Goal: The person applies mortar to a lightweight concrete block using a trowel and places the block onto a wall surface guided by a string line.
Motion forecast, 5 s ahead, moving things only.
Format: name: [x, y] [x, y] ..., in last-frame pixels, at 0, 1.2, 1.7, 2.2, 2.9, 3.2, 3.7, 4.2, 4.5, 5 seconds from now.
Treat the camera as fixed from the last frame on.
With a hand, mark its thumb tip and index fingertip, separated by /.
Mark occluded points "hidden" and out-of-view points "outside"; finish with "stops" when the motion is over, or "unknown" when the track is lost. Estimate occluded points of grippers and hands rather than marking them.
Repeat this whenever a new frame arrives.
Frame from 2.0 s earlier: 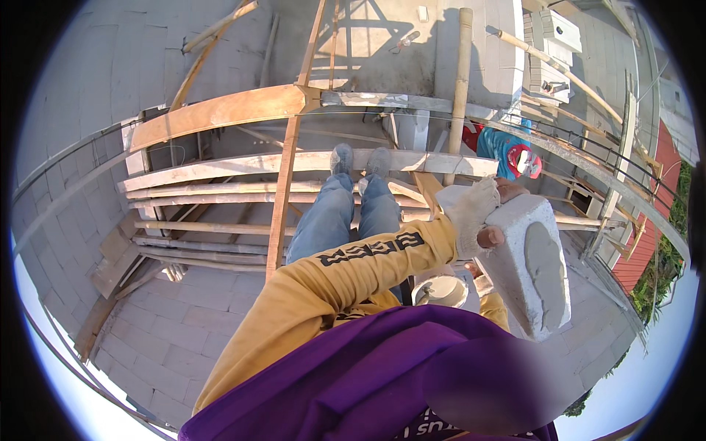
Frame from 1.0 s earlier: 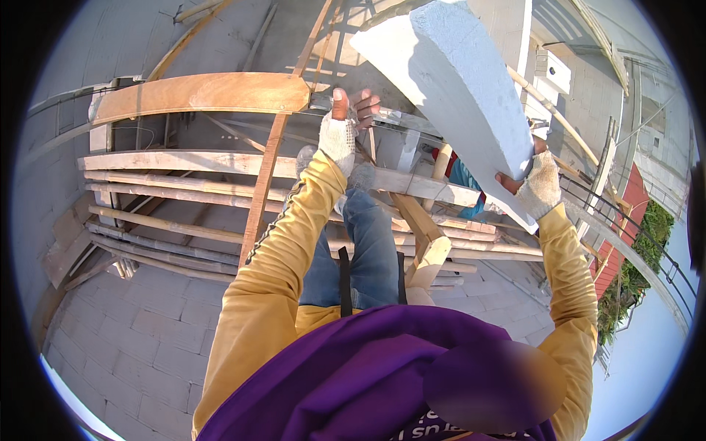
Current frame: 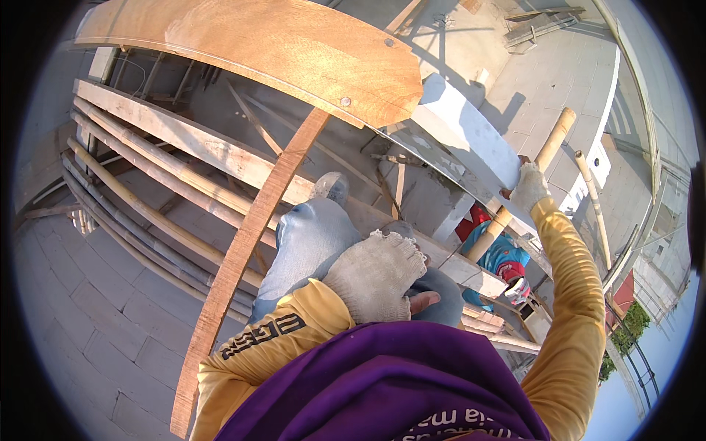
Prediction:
white lightweight concrete block: [463, 138] [420, 141] [417, 140] [417, 141] [444, 153] [493, 186] [484, 186] [466, 172] stops
left hand: [433, 298]/[413, 264] [432, 275]/[434, 251] [433, 274]/[436, 248] [433, 279]/[439, 248] [428, 285]/[437, 248] [430, 231]/[435, 190] [429, 160]/[438, 136] [406, 148]/[440, 121] [406, 144]/[427, 125] [403, 146]/[429, 123]
right hand: [506, 192]/[521, 159] [466, 180]/[475, 151] [459, 178]/[468, 151] [456, 179]/[464, 150] [459, 162]/[461, 127] [528, 147]/[541, 129] [577, 309]/[577, 300] [509, 199]/[493, 203] [507, 198]/[494, 206] [504, 200]/[495, 209]

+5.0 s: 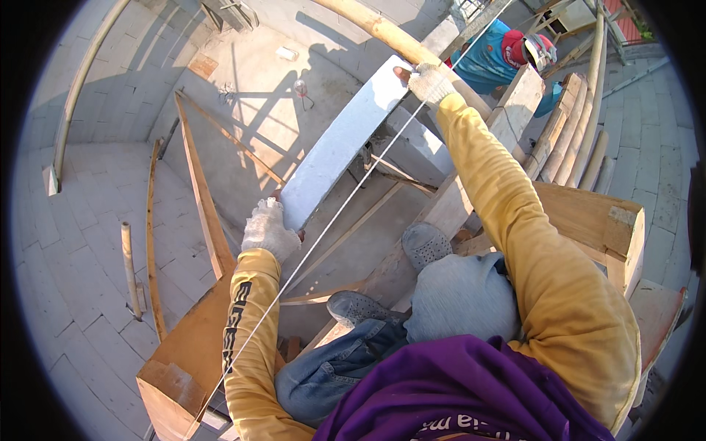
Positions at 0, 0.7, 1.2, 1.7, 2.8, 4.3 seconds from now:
white lightweight concrete block: [339, 141] [341, 141] [339, 143] [322, 168] [327, 175] [325, 174]
left hand: [299, 237]/[273, 196] [300, 236]/[275, 197] [298, 239]/[274, 199] [299, 232]/[273, 189] [318, 223]/[279, 193] [318, 226]/[280, 198]
right hand: [394, 70]/[412, 77] [395, 70]/[412, 79] [394, 72]/[413, 85] [398, 70]/[414, 80] [411, 61]/[417, 68] [407, 74]/[422, 75]

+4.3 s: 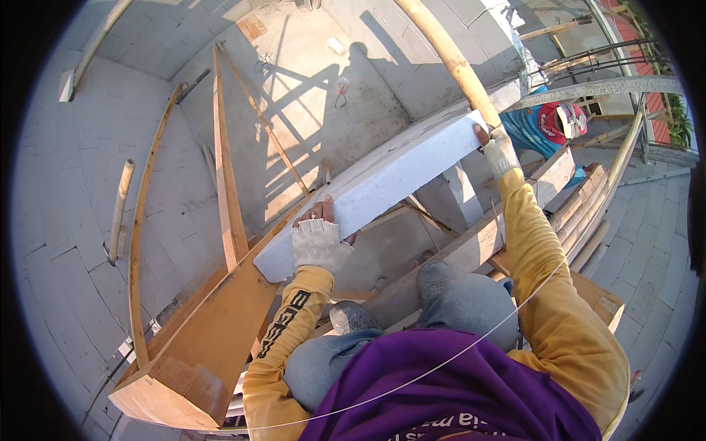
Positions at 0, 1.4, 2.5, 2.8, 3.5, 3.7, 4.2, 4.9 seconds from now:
white lightweight concrete block: [375, 190] [386, 179] [370, 185] [370, 184] [375, 191] [371, 190] [367, 197] [374, 187]
left hand: [352, 236]/[325, 197] [343, 236]/[313, 199] [345, 233]/[318, 197] [345, 233]/[319, 198] [347, 233]/[320, 197] [348, 233]/[324, 196] [350, 233]/[328, 197] [360, 284]/[329, 247]
right hand: [477, 127]/[484, 130] [392, 141]/[401, 156] [458, 111]/[469, 120] [457, 114]/[468, 120] [400, 133]/[410, 150] [400, 140]/[409, 156] [379, 159]/[392, 171] [427, 255]/[435, 256]

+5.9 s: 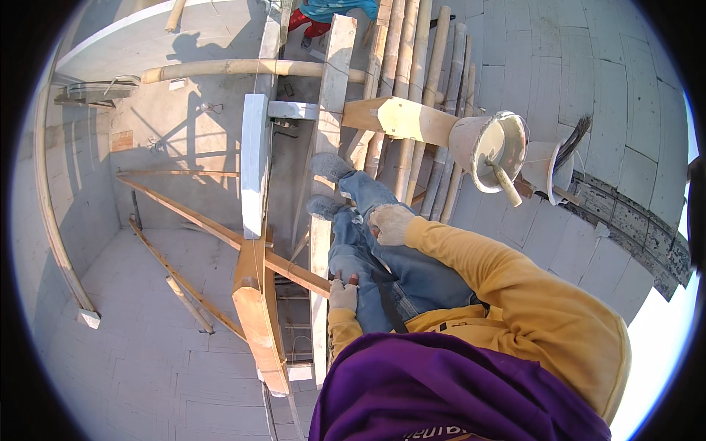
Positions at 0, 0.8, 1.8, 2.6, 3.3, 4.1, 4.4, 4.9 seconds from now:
left hand: [353, 275]/[336, 270] [300, 277]/[298, 273] [362, 269]/[338, 262] [391, 265]/[348, 260] [395, 266]/[356, 265] [388, 265]/[354, 267] stops
right hand: [381, 234]/[378, 228] [455, 250]/[450, 248] [452, 249]/[455, 238] [445, 248]/[456, 221] [449, 241]/[455, 220] [438, 218]/[434, 206] [507, 128]/[487, 135] [411, 73]/[373, 69]

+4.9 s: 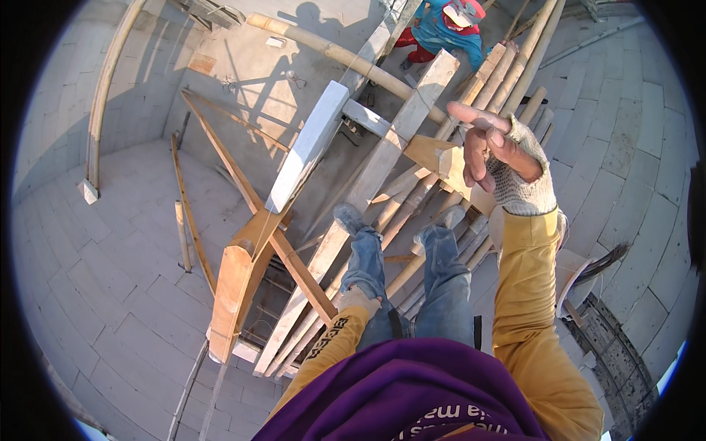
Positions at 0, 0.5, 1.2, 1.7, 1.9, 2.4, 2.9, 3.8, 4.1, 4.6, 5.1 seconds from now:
left hand: [380, 299]/[348, 283] [380, 296]/[347, 284] [382, 293]/[347, 280] [385, 293]/[350, 280] [386, 293]/[351, 280] [384, 292]/[351, 282] [379, 290]/[347, 279] [362, 253]/[334, 251] [354, 226]/[328, 223] [383, 154]/[370, 148] [391, 136]/[382, 127]
right hand: [492, 123]/[459, 106] [467, 141]/[471, 153] [465, 141]/[464, 156] [463, 142]/[461, 154] [463, 141]/[461, 156] [464, 142]/[463, 153] [469, 143]/[469, 154] [469, 143]/[470, 157] [468, 148]/[467, 159] [472, 147]/[468, 156] [475, 142]/[473, 152]

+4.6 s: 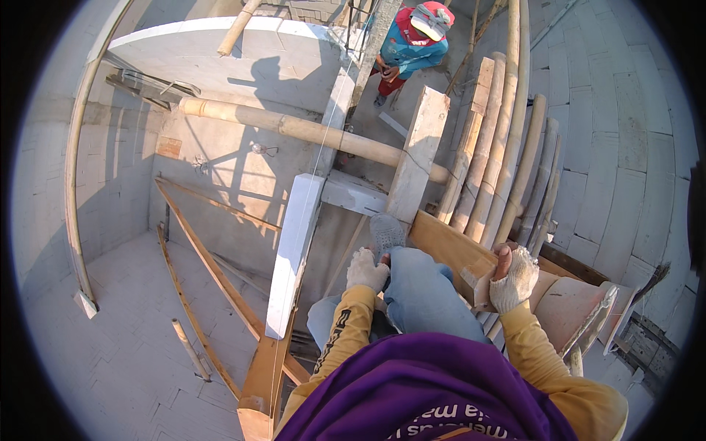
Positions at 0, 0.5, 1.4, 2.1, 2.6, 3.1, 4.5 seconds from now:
left hand: [386, 257]/[368, 250] [390, 230]/[376, 216] [377, 221]/[363, 210] [378, 221]/[364, 210] [376, 221]/[362, 209] [377, 221]/[363, 210] [367, 214]/[333, 200]
right hand: [506, 246]/[499, 251] [512, 243]/[505, 247] [514, 238]/[508, 242] stops

